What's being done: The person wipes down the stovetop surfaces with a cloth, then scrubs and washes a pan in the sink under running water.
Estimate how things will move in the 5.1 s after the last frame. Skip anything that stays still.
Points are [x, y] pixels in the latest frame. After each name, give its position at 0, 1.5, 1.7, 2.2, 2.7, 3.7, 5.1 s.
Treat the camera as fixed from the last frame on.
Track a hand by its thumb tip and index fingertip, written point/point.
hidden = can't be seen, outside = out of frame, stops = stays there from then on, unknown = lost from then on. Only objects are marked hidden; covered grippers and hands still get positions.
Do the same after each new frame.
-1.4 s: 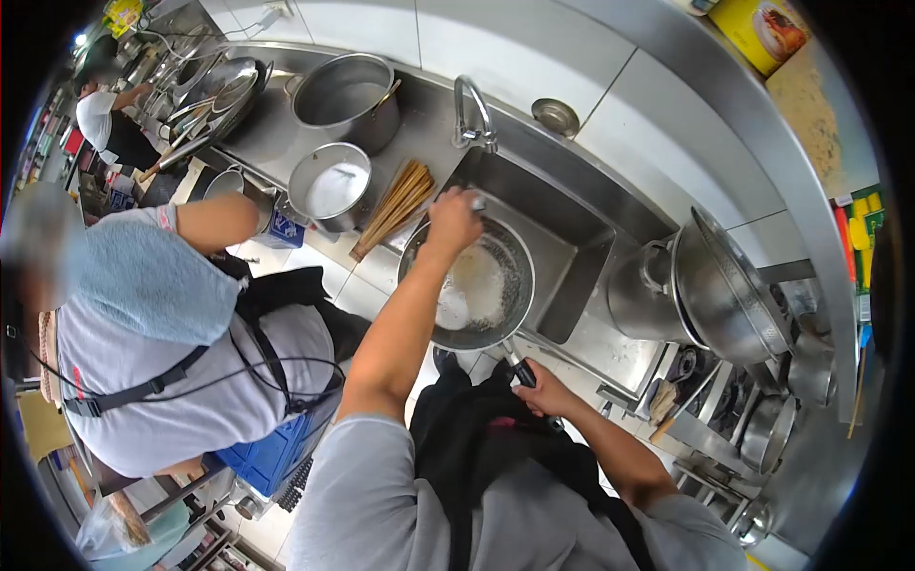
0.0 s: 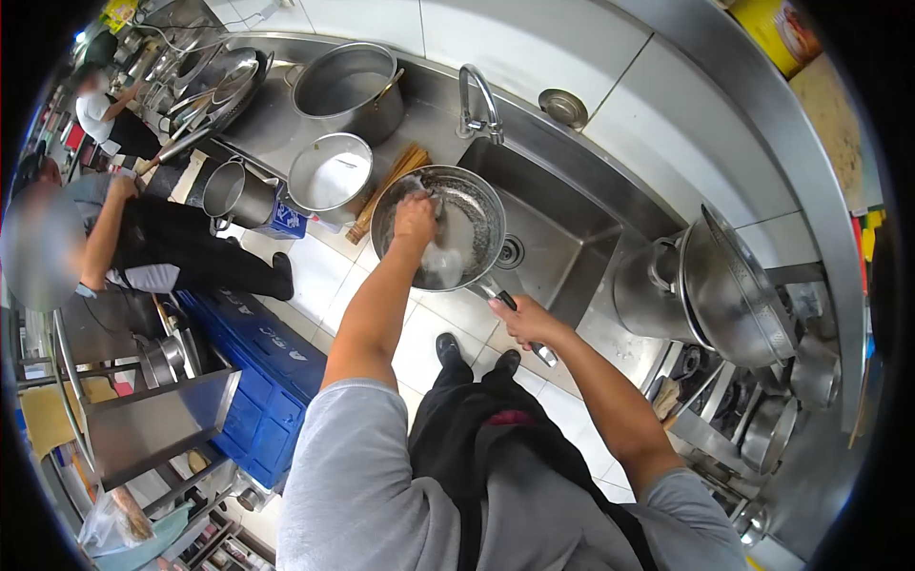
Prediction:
frying pan with black handle: [439, 228] [444, 212] [446, 215] [448, 212] [446, 211] [451, 214] [460, 213]
gray scouring pad: [415, 193] [454, 199] [436, 176] [399, 219] [428, 251] [496, 204] [456, 245]
left hand: [424, 214]/[424, 210] [450, 206]/[456, 197] [439, 192]/[440, 191] [413, 220]/[410, 221] [432, 249]/[429, 245] [500, 204]/[490, 194] [464, 245]/[471, 229]
right hand: [492, 297]/[505, 316] [494, 282]/[510, 299] [497, 282]/[514, 294] [504, 278]/[521, 289] [499, 277]/[520, 288] [503, 281]/[522, 297] [509, 285]/[525, 303]

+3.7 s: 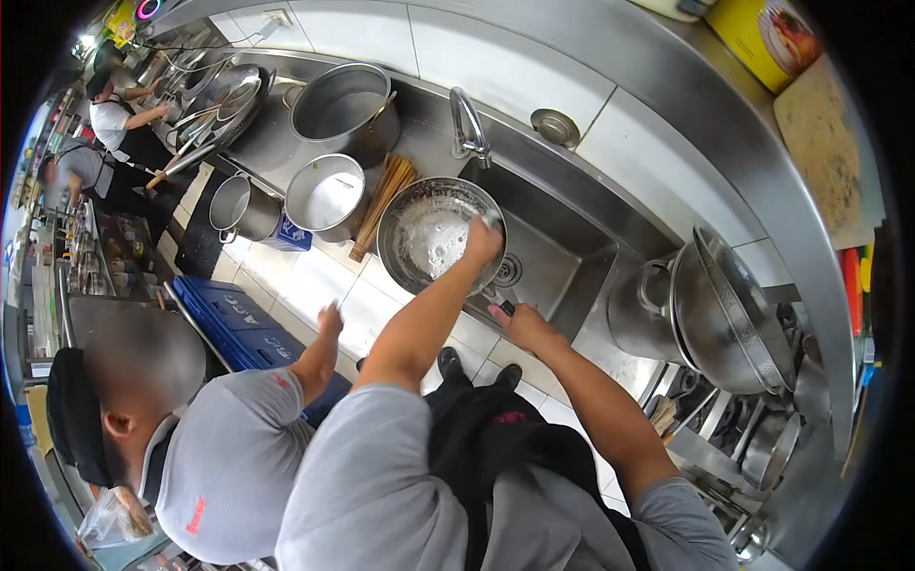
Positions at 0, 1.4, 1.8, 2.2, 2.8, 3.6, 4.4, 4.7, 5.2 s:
frying pan with black handle: [442, 237] [452, 235] [490, 245] [501, 232] [515, 229] [492, 235] [511, 242] [500, 236] [490, 235]
gray scouring pad: [490, 224] [451, 265] [392, 232] [329, 200] stops
left hand: [493, 226]/[483, 216] [457, 266]/[464, 251] [363, 174]/[363, 159] [473, 198]/[474, 191] [511, 275]/[516, 270] [508, 178]/[515, 182] [491, 180]/[504, 182] [503, 200]/[502, 194] [523, 235]/[531, 208]
right hand: [491, 304]/[512, 318] [499, 308]/[515, 324] [530, 341]/[531, 336] [525, 331]/[531, 326] [537, 327]/[544, 319] [557, 260]/[555, 256] [536, 330]/[542, 336] [538, 341]/[540, 339] [512, 352]/[520, 348]

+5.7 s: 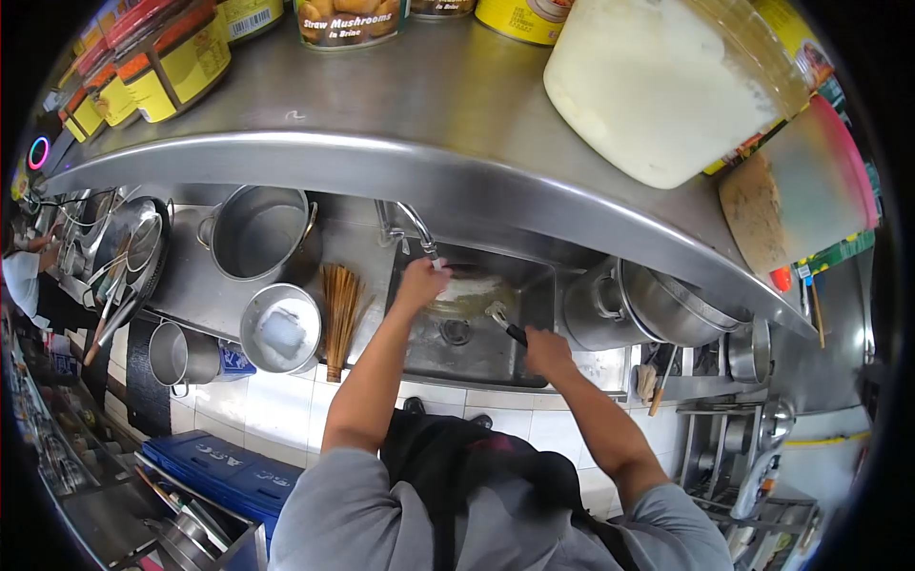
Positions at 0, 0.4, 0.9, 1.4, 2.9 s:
frying pan with black handle: [460, 293] [446, 308] [456, 311] [485, 307] [512, 301]
left hand: [439, 266]/[443, 263] [442, 270]/[438, 266] [477, 294]/[481, 267] [508, 289]/[498, 266] [509, 322]/[511, 307]
right hand: [531, 352]/[532, 338] [502, 397]/[506, 390] [502, 413]/[505, 410] [497, 405]/[508, 408] [515, 403]/[518, 399]

